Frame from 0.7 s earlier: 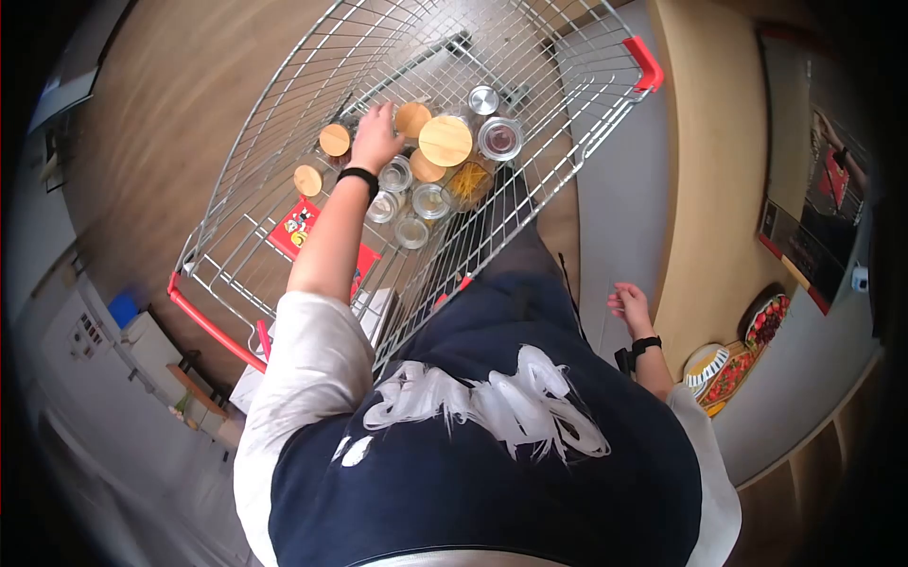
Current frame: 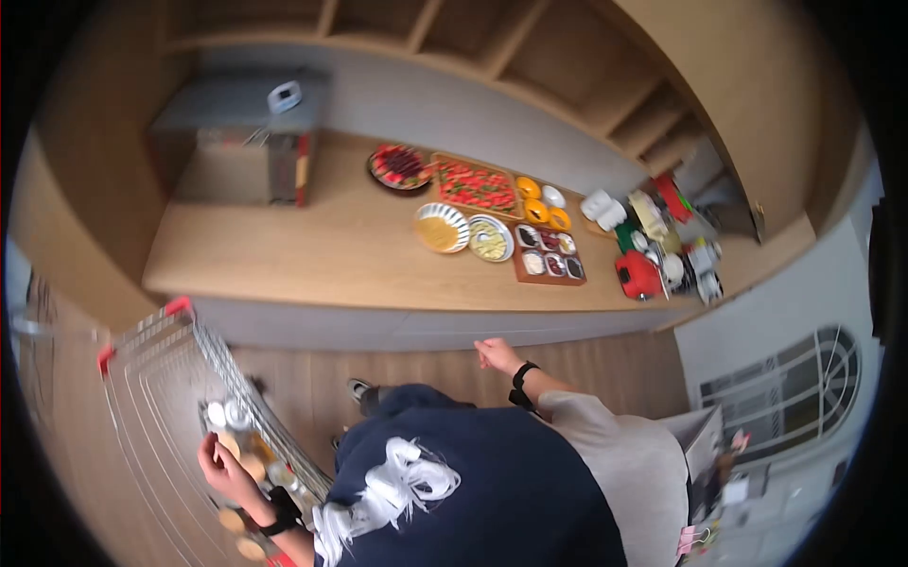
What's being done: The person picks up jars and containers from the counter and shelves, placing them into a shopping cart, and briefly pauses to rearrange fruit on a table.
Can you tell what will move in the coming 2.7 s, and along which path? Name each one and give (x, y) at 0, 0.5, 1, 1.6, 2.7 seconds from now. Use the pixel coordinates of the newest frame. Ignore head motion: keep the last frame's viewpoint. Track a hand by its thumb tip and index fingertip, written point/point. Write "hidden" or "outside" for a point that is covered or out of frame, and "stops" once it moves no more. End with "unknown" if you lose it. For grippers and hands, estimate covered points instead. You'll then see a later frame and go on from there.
clear glass clip-top jar with yellow contents: hidden (623, 109) (623, 109) (631, 124) (605, 212)
left hand: (217, 444)/(211, 433) (311, 276)/(314, 269) (441, 189)/(441, 188) (412, 212)/(414, 212) (617, 234)/(594, 189)
right hand: (476, 341)/(478, 354) (597, 229)/(612, 209) (615, 114)/(637, 113) (621, 125)/(644, 126) (600, 253)/(608, 209)

